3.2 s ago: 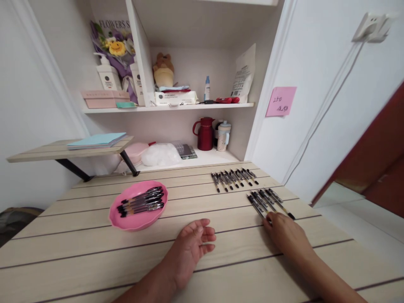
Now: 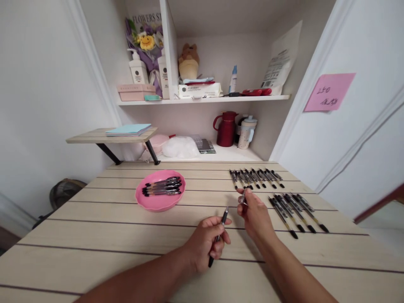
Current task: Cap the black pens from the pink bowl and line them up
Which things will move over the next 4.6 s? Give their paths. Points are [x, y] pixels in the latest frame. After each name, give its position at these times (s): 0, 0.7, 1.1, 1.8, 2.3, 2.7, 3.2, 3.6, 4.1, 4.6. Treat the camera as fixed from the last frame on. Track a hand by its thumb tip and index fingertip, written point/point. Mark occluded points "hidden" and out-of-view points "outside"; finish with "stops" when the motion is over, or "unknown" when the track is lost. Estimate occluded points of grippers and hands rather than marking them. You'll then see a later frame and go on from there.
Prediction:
clear and black pen cap: [243, 197] [270, 200] [268, 206] stops
right hand: [245, 191]/[237, 192] [273, 206]/[275, 208] [272, 211]/[277, 217] [258, 204]/[265, 214] [228, 206]/[229, 216] [229, 205]/[224, 211] [227, 207]/[225, 213] [229, 206]/[224, 211] [231, 204]/[228, 208] [275, 216]/[273, 214]

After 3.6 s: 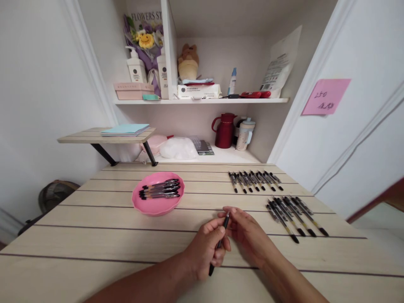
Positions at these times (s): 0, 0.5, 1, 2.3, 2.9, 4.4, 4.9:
black gel pen: [220, 242] [220, 242] [219, 244] [219, 243] [245, 220] [273, 218] [274, 217]
left hand: [226, 226]/[231, 223] [227, 226]/[230, 224] [228, 228]/[230, 224] [225, 224]/[229, 227] [220, 224]/[223, 214] [225, 227]/[230, 223] [227, 228]/[231, 224]
right hand: [231, 211]/[226, 216] [233, 208]/[230, 212] [276, 221]/[274, 218] [278, 229]/[278, 233] [261, 248]/[254, 240] [284, 234]/[287, 239] [287, 234]/[294, 241]

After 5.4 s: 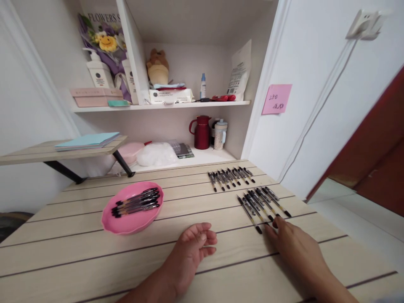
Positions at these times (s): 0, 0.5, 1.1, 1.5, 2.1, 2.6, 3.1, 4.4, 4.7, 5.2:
black gel pen: hidden hidden hidden hidden hidden hidden [170, 202] [202, 248] stops
clear and black pen cap: hidden hidden hidden hidden hidden hidden [174, 189] [212, 199] [228, 197] [231, 207]
left hand: [205, 234]/[209, 228] [206, 236]/[210, 228] [206, 237]/[210, 228] [206, 238]/[210, 229] [154, 209]/[160, 198] [131, 215]/[135, 213] [170, 213]/[170, 210] [206, 238]/[210, 230] stops
right hand: [270, 228]/[276, 234] [268, 226]/[271, 229] [260, 228]/[265, 236] [260, 225]/[266, 233] [217, 246]/[217, 251] [189, 242]/[189, 243] [198, 211]/[193, 218] [211, 197]/[210, 202] [226, 198]/[231, 204] [233, 204]/[237, 205]

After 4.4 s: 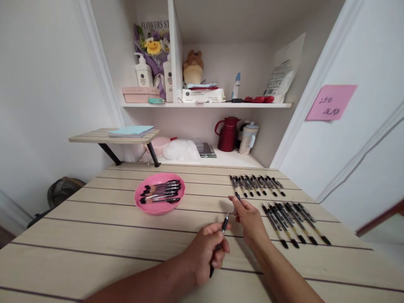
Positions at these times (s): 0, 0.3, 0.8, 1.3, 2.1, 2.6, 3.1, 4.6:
clear and black pen cap: [238, 198] [255, 199] [256, 212] [262, 217] stops
right hand: [234, 198]/[232, 203] [249, 203]/[254, 210] [256, 211]/[260, 213] [261, 219]/[266, 223] [227, 213]/[226, 219] [228, 212]/[223, 220] [232, 208]/[230, 208] [268, 226]/[276, 233]

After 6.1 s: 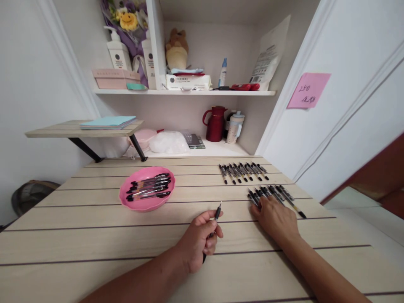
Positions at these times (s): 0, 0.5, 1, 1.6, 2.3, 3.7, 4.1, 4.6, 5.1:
black gel pen: [212, 232] [211, 232] [215, 214] [255, 207] [256, 208] [256, 208] [256, 208] [256, 208] [255, 205]
left hand: [219, 223]/[221, 215] [217, 219]/[220, 215] [209, 211]/[208, 205] [211, 212]/[214, 207] [209, 208]/[210, 200] [148, 196]/[151, 196] [150, 194]/[150, 196] stops
right hand: [254, 204]/[263, 210] [251, 206]/[259, 214] [226, 231]/[222, 229] [263, 219]/[264, 220] [238, 227]/[238, 232] [294, 228]/[294, 230] [281, 231]/[285, 238] [270, 229]/[277, 233] [265, 219]/[270, 228]

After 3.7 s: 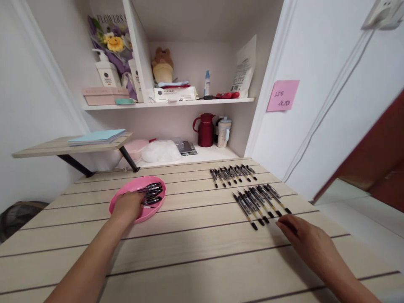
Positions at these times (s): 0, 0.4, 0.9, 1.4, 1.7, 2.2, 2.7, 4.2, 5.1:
right hand: [279, 226]/[281, 229] [268, 231]/[273, 237] [257, 230]/[265, 233] [253, 220]/[259, 228] [250, 218]/[257, 225] [271, 224]/[275, 228] [269, 222]/[273, 226] [257, 228]/[258, 236] [263, 228]/[264, 235]

